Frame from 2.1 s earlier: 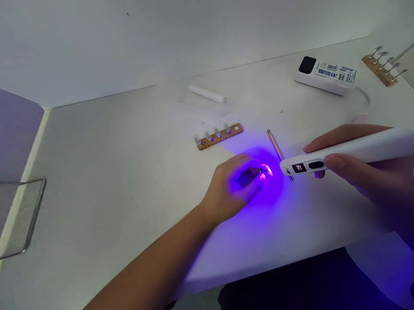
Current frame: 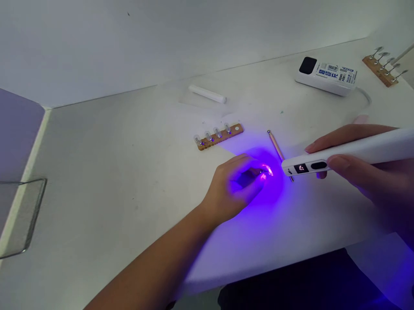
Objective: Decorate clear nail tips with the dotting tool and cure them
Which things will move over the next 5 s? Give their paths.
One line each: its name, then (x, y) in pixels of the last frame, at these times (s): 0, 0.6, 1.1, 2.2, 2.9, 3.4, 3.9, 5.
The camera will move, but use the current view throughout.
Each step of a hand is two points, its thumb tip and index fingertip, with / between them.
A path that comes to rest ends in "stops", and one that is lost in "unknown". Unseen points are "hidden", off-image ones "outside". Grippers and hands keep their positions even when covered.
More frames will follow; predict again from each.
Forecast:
white UV curing pen lamp: (351, 152) (351, 152) (350, 151) (350, 152) (350, 151) (349, 151) (350, 151) (344, 132)
right hand: (321, 160)/(309, 160) (320, 162)/(310, 158) (321, 162)/(310, 160) (317, 162)/(311, 160) (319, 163)/(311, 159) (317, 163)/(310, 161) (317, 162)/(309, 159) (311, 146)/(319, 126)

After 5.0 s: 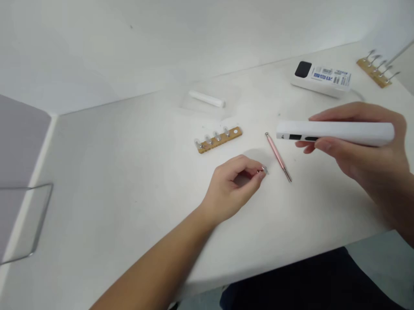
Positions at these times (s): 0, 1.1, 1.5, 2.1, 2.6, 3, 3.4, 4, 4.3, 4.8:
white UV curing pen lamp: (335, 133) (298, 117) (292, 116) (302, 114) stops
clear nail tip on metal stand: (264, 170) (264, 170) (264, 170) (256, 163) (269, 171) (281, 166) (288, 165) (288, 153) (292, 143) (287, 147)
clear nail tip on metal stand: (226, 131) (226, 131) (226, 131) (226, 131) (226, 131) (226, 131) (226, 131) (226, 131) (264, 145) (265, 148)
wooden holder strip with nail tips: (219, 140) (219, 140) (219, 140) (219, 140) (219, 140) (219, 140) (219, 140) (225, 140) (257, 155) (257, 156)
left hand: (261, 173)/(263, 175) (262, 175)/(264, 177) (262, 175)/(264, 176) (265, 167)/(251, 162) (271, 176)/(262, 177) (231, 163)/(210, 138) (208, 160)/(186, 126) (214, 152)/(187, 125) (239, 169)/(213, 141) (243, 172)/(213, 150)
right hand: (305, 147)/(312, 127) (299, 120)/(302, 121) (296, 120)/(298, 130) (279, 164)/(264, 155) (268, 181)/(260, 177) (282, 164)/(277, 172) (291, 162)/(286, 168) (288, 153)/(281, 153) (289, 149)/(285, 143) (288, 150)/(283, 146)

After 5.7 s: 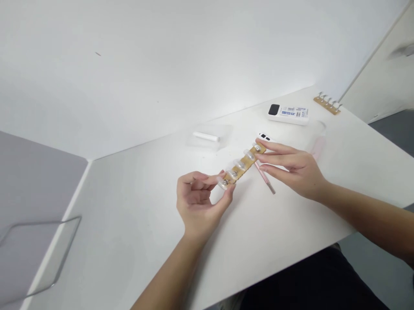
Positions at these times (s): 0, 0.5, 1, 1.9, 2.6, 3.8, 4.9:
clear nail tip on metal stand: (256, 147) (263, 151) (263, 153) (252, 147) (232, 148) stops
clear nail tip on metal stand: (248, 154) (256, 158) (257, 162) (263, 169) (264, 170) (250, 181) (244, 182)
wooden holder strip with nail tips: (242, 165) (247, 170) (247, 172) (241, 167) (221, 161) stops
left hand: (236, 186)/(208, 182) (241, 189)/(217, 186) (240, 190)/(220, 188) (232, 186)/(199, 184) (215, 174)/(194, 161) (256, 190)/(253, 178) (248, 186)/(245, 184)
right hand: (263, 169)/(252, 159) (258, 166)/(248, 158) (257, 165)/(252, 160) (261, 173)/(261, 165) (263, 174)/(262, 173) (251, 186)/(253, 182) (259, 174)/(260, 177)

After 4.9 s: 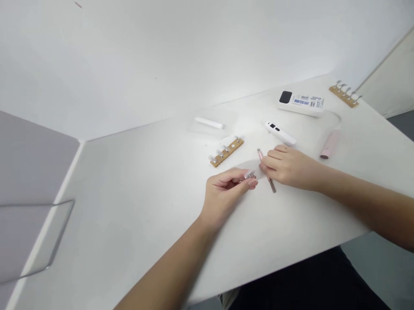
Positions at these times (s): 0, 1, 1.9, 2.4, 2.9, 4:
clear nail tip on metal stand: (250, 175) (238, 171) (242, 172) (244, 175) stops
pink dotting tool: (267, 171) (289, 156) (286, 168) (285, 171) (286, 174) (285, 175)
left hand: (256, 180)/(253, 178) (249, 172)/(245, 166) (251, 174)/(246, 174) (252, 177)/(248, 179) stops
right hand: (267, 167)/(266, 170) (279, 155)/(270, 153) (265, 173)/(264, 165) (265, 176)/(262, 170) (266, 181)/(261, 174) (268, 183)/(261, 176)

